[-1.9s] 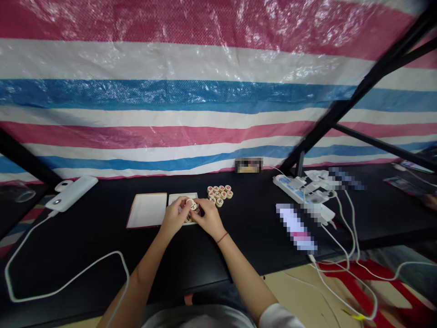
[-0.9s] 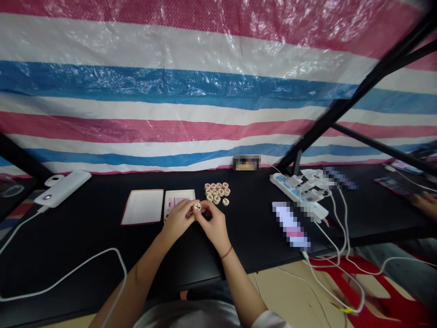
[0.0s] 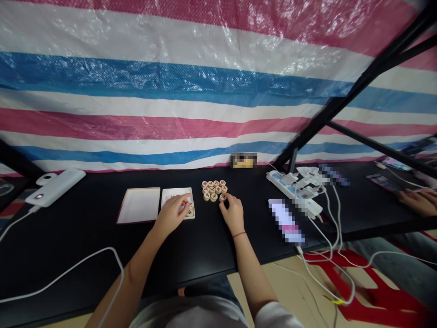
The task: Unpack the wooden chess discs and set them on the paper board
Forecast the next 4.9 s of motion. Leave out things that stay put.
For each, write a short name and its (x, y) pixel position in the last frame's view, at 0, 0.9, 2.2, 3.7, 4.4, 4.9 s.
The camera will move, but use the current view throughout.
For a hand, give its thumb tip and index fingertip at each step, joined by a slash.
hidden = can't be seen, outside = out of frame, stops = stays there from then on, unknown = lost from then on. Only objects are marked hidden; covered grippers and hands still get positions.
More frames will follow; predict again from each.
round wooden chess disc: hidden hidden (183, 195) (226, 195) stops
left hand: (187, 204)/(191, 196) (188, 204)/(186, 207) (184, 201)/(184, 192) (179, 202)/(183, 200) (164, 214)/(166, 215) (172, 202)/(173, 200)
right hand: (223, 201)/(221, 195) (195, 198)/(186, 196) (226, 200)/(228, 193) (228, 198)/(231, 193) (189, 202)/(187, 208) (186, 208)/(184, 195)

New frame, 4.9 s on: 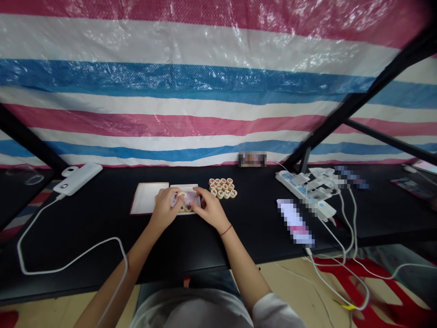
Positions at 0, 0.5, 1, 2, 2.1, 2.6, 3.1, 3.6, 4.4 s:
round wooden chess disc: (181, 195) (176, 187) (198, 203) (213, 199) stops
round wooden chess disc: hidden hidden hidden hidden hidden hidden (198, 200) (222, 202) hidden
round wooden chess disc: hidden hidden hidden hidden hidden hidden (194, 197) (182, 190) (222, 201)
left hand: (180, 196)/(180, 195) (179, 189)/(176, 184) (196, 205)/(200, 201) (178, 198)/(181, 198) (180, 201)/(181, 205) (182, 206)/(182, 209) (196, 196)/(196, 196) (187, 194)/(183, 187) (185, 196)/(186, 191)
right hand: (193, 202)/(192, 190) (213, 206)/(214, 205) (196, 208)/(199, 200) (208, 204)/(210, 198) (196, 212)/(201, 198) (191, 214)/(195, 200) (194, 204)/(195, 197) (224, 204)/(224, 203) (224, 203)/(224, 199)

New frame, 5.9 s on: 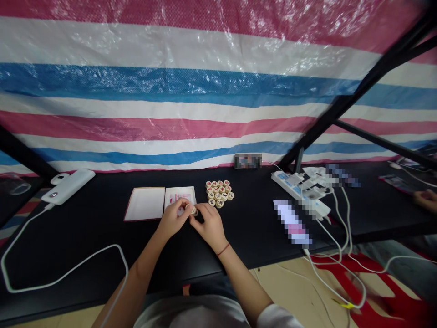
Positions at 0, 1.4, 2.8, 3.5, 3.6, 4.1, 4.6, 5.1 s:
round wooden chess disc: (189, 207) (229, 203) stops
round wooden chess disc: hidden hidden (196, 210) (234, 204) hidden hidden hidden hidden
round wooden chess disc: hidden hidden (194, 208) (188, 202) (193, 207) (231, 201) stops
left hand: (190, 205)/(190, 207) (195, 211)/(195, 199) (194, 209)/(196, 207) (190, 205)/(192, 199) (194, 208)/(196, 202) (194, 210)/(198, 203) (176, 218)/(176, 219) (179, 218)/(180, 219)
right hand: (192, 214)/(192, 209) (231, 205)/(232, 201) (195, 215)/(192, 207) (234, 206)/(235, 203) (228, 207)/(229, 203) (231, 204)/(230, 199) (232, 206)/(234, 203) (234, 204)/(236, 199)

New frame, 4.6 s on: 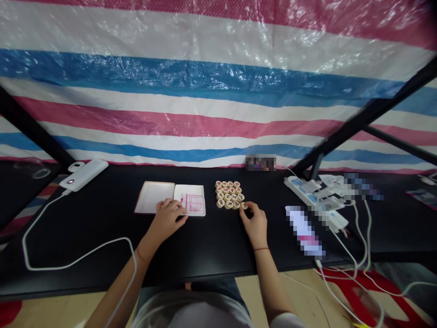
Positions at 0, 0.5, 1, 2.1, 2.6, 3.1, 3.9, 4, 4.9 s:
folded paper chess board with red lines: (193, 202) (193, 202) (188, 201) (225, 222) (228, 224) (235, 224) stops
white square box tray: (189, 200) (193, 202) (190, 200) (193, 191) stops
left hand: (184, 215)/(185, 216) (188, 215)/(189, 216) (185, 214)/(184, 204) (184, 210)/(180, 203) (185, 209)/(179, 209) (183, 210)/(181, 214) (185, 211)/(180, 221) stops
right hand: (242, 208)/(244, 206) (246, 207)/(247, 202) (192, 199)/(191, 193) (228, 229)/(225, 224) (229, 224)/(227, 222) (186, 219)/(188, 222) (188, 216)/(193, 221) stops

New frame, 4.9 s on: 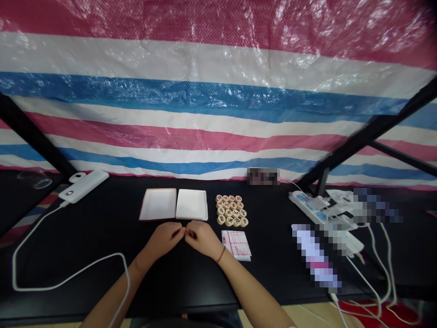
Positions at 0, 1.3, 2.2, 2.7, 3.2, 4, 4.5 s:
folded paper chess board with red lines: (236, 244) (236, 244) (234, 249) (189, 231) (197, 242) stops
white square box tray: (192, 205) (192, 205) (195, 225) (193, 226) (197, 231) (198, 235) (194, 236)
round wooden chess disc: (219, 198) (219, 198) (219, 198) (219, 198) (215, 198) (207, 197) (186, 217)
left hand: (183, 229)/(179, 239) (182, 229)/(177, 241) (185, 242)/(187, 242) (179, 211)/(179, 206) (179, 216)/(182, 211) (184, 225)/(191, 219) (179, 218)/(183, 210)
right hand: (187, 233)/(191, 239) (188, 235)/(192, 242) (239, 252)/(237, 252) (192, 229)/(193, 228) (208, 205)/(209, 199) (208, 198)/(205, 195) (188, 220)/(184, 215)

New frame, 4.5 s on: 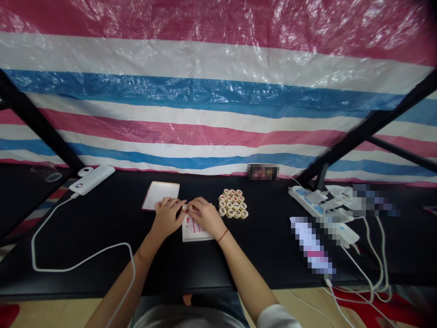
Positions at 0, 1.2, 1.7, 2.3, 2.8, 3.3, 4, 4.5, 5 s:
round wooden chess disc: hidden hidden hidden (202, 196) (211, 196) (195, 211) stops
left hand: (182, 209)/(186, 202) (186, 212)/(191, 206) (186, 212)/(191, 207) (197, 204)/(199, 193) (194, 212)/(195, 212) (193, 215)/(196, 204) (194, 214)/(196, 207) (192, 213)/(196, 208) (196, 211)/(198, 198)
right hand: (191, 211)/(188, 206) (223, 188)/(224, 186) (225, 194)/(223, 186) (197, 198)/(199, 195) (209, 195)/(210, 193) (199, 215)/(194, 214) (224, 190)/(223, 188) (230, 194)/(229, 188) (219, 191)/(220, 187)

